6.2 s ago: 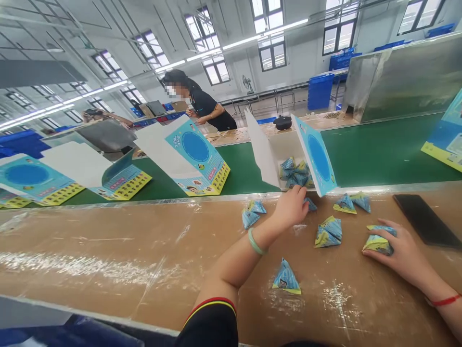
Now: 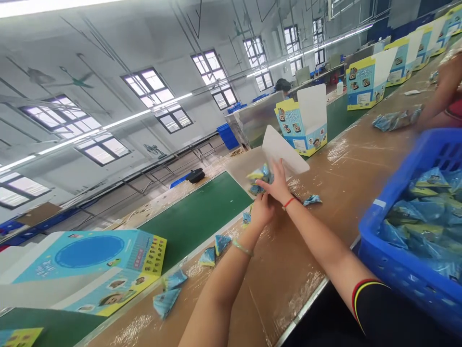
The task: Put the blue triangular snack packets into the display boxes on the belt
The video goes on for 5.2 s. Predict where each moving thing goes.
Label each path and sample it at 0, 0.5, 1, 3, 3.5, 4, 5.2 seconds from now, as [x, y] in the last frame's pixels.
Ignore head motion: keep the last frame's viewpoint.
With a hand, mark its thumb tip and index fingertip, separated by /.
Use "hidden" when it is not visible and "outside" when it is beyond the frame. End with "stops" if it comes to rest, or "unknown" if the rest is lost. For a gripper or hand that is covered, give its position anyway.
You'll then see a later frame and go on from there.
open blue and yellow display box: [266, 166] [248, 169] [243, 170] stops
bunch of blue triangular snack packets: hidden hidden hidden hidden [249, 258] [242, 243] [265, 149]
right hand: [260, 181]/[270, 164] [251, 233]/[256, 227] [260, 231]/[264, 227] unknown

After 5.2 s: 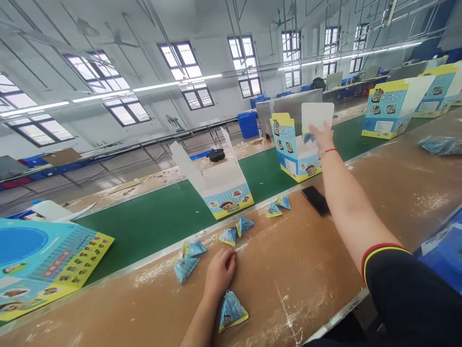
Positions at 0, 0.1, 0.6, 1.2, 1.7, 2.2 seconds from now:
open blue and yellow display box: [220, 181] [220, 181] [220, 181] [200, 201] [172, 212] [168, 209]
left hand: [233, 255]/[237, 256] [234, 254]/[237, 256] [222, 250]/[220, 235] [221, 202]/[214, 192] [213, 238]/[213, 230] [203, 234]/[197, 217]
right hand: [311, 122]/[323, 117] [312, 125]/[323, 120] [256, 260]/[265, 266] [258, 263]/[264, 258] [254, 258]/[260, 260] [254, 256]/[260, 258]

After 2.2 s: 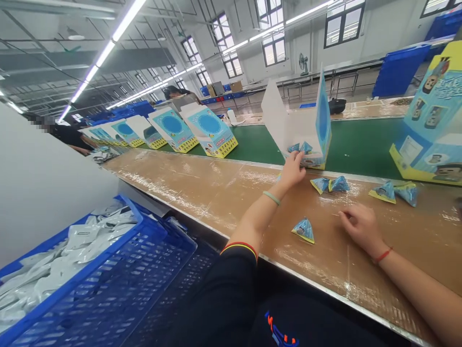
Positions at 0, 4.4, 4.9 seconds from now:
open blue and yellow display box: [303, 130] [330, 135] [330, 135]
blue triangular snack packet: [303, 230] [301, 224] [297, 215]
blue triangular snack packet: hidden [459, 173] [310, 204]
blue triangular snack packet: hidden outside [328, 212]
blue triangular snack packet: hidden outside [314, 243]
left hand: [301, 168]/[303, 153] [304, 229]/[302, 214] [301, 231]/[303, 202]
right hand: [340, 213]/[342, 218] [369, 220]/[394, 214] [310, 258]/[316, 248]

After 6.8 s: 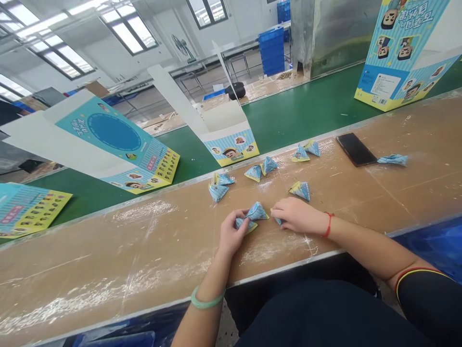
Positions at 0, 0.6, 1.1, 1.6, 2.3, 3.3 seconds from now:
blue triangular snack packet: [245, 225] [247, 224] [249, 224] [259, 227] [214, 225] [288, 224]
blue triangular snack packet: [258, 211] [258, 211] [258, 211] [287, 207] [283, 208] [313, 180]
blue triangular snack packet: [278, 218] [286, 203] [297, 194] [305, 187] stops
left hand: [248, 219]/[245, 222] [251, 218]/[248, 222] [251, 216]/[249, 220] [262, 220]/[261, 219] [232, 223]/[230, 214] [291, 235]/[296, 225]
right hand: [277, 230]/[272, 220] [283, 206]/[285, 200] [284, 212]/[282, 213] [278, 223]/[275, 205] [279, 222]/[277, 201] [301, 193]/[299, 173]

